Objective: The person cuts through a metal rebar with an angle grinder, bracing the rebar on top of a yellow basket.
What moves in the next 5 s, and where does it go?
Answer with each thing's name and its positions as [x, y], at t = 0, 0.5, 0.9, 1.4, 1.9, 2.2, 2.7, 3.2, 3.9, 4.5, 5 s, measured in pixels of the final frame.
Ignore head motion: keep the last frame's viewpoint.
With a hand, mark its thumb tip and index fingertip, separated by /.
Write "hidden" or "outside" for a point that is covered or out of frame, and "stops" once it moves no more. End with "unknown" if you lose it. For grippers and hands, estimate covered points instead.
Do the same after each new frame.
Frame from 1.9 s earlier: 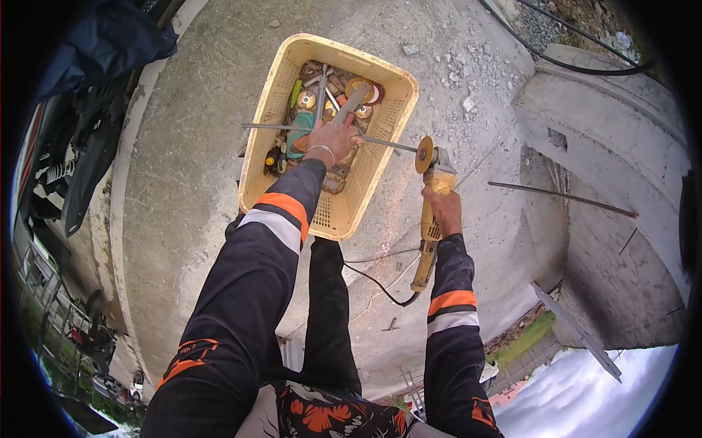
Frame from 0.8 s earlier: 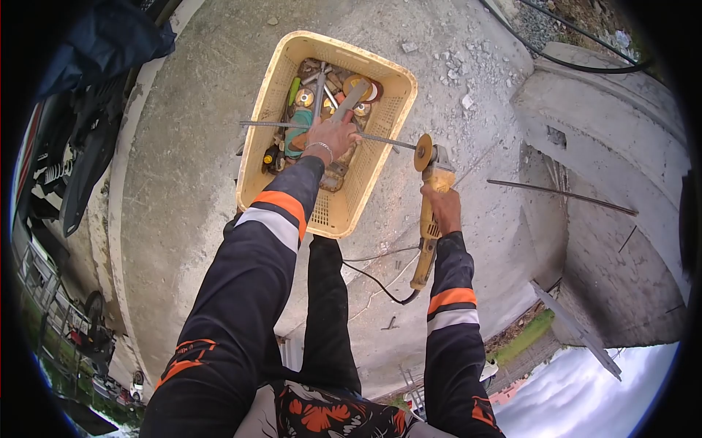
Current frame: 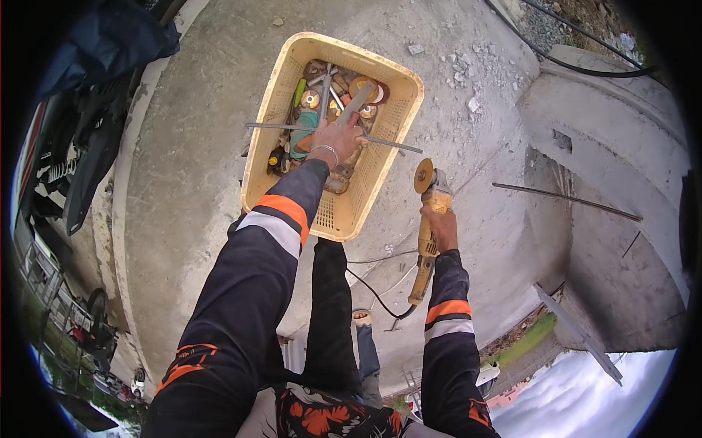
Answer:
yellow angle grinder: [432, 222] [434, 233] [445, 227] [446, 218] stops
thin gray metal rebar: [335, 132] [348, 141] [379, 142] [379, 142] [377, 142] [375, 142] stops
left hand: [365, 141]/[355, 137] [331, 141]/[323, 142] [367, 141]/[358, 140] [368, 142]/[357, 140] [366, 142]/[358, 140] [366, 142]/[365, 127] [365, 143]/[364, 120] [364, 143]/[363, 118] [366, 142]/[361, 127] [366, 144]/[355, 138] [364, 144]/[358, 135]
right hand: [424, 209]/[427, 214] [429, 221]/[429, 223] [438, 215]/[442, 216] [439, 206]/[444, 207] [441, 202]/[447, 206] [440, 199]/[447, 203] [441, 200]/[447, 205] [439, 203]/[445, 206] [441, 196]/[447, 203] [440, 198]/[446, 204] [440, 202]/[445, 207]

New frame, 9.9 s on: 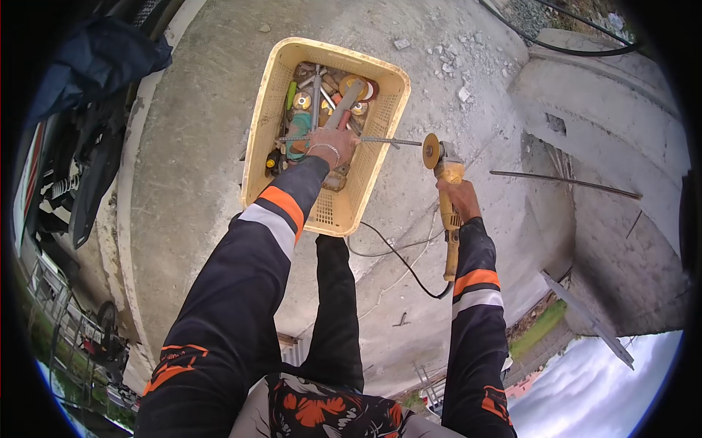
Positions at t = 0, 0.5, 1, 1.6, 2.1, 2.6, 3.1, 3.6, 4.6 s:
yellow angle grinder: [450, 197] [485, 221] [483, 127] [470, 120] [467, 114] stops
thin gray metal rebar: [352, 138] [370, 109] [373, 87] stops
left hand: [355, 140]/[346, 138] [373, 107]/[367, 110] [370, 89]/[360, 92] [379, 85]/[371, 87] [378, 85]/[370, 87] [379, 84]/[371, 86] [379, 84]/[370, 86] [378, 84]/[371, 85] [375, 89]/[371, 87]
right hand: [440, 185]/[444, 192] [477, 201]/[478, 207] [473, 120]/[474, 120] [457, 114]/[462, 112] [453, 106]/[460, 106] [458, 105]/[462, 107] [455, 108]/[461, 107] [453, 102]/[460, 104] [455, 107]/[462, 111]

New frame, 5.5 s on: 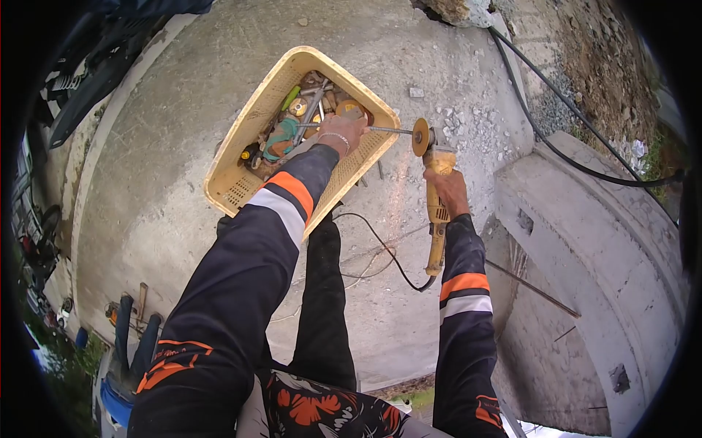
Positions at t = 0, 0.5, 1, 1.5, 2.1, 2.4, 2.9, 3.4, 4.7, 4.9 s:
left hand: [362, 134]/[359, 128] [364, 131]/[363, 124] [363, 133]/[359, 127] [363, 131]/[361, 125] [364, 131]/[361, 127] [364, 133]/[361, 123] [365, 133]/[362, 124] [364, 133]/[362, 124] [375, 127]/[373, 128] [375, 128]/[371, 129]
right hand: [429, 172]/[434, 180] [428, 173]/[434, 180] [425, 180]/[435, 186] [427, 168]/[434, 176] [427, 171]/[434, 180] [425, 175]/[434, 183] [428, 174]/[435, 184] [425, 179]/[436, 186] stops

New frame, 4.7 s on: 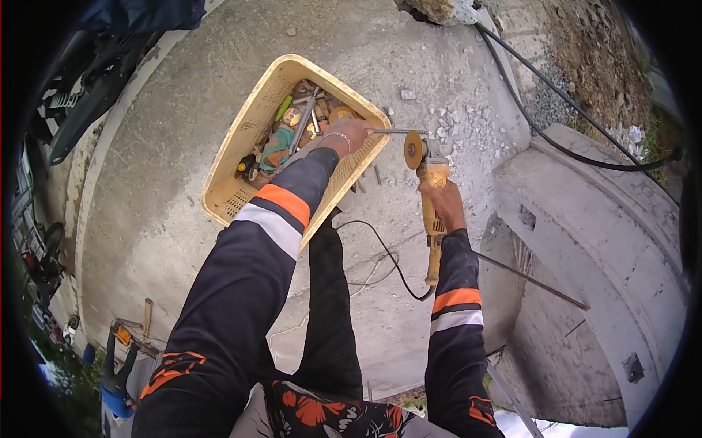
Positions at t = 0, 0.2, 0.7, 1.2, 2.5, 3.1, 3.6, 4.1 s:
yellow angle grinder: [433, 197] [435, 191] [437, 190] [435, 187] [435, 186] [435, 184] [433, 195] [434, 180]
right hand: [422, 186]/[428, 188] [423, 181]/[431, 185] [426, 180]/[433, 184] [425, 176]/[432, 182] [423, 176]/[431, 183] [423, 173]/[431, 182] [422, 184]/[432, 192] [423, 169]/[432, 177]

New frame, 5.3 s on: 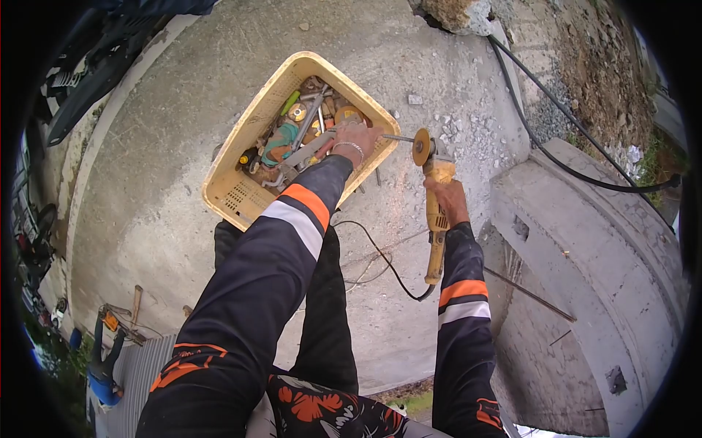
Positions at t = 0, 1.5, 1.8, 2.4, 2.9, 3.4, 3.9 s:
yellow angle grinder: [438, 194] [439, 190] [439, 188] [437, 199] [435, 221] [435, 198] [435, 194]
right hand: [427, 183]/[433, 191] [429, 179]/[436, 188] [429, 177]/[435, 187] [428, 189]/[433, 198] [428, 209]/[429, 213] [424, 188]/[431, 191] [427, 182]/[432, 189]

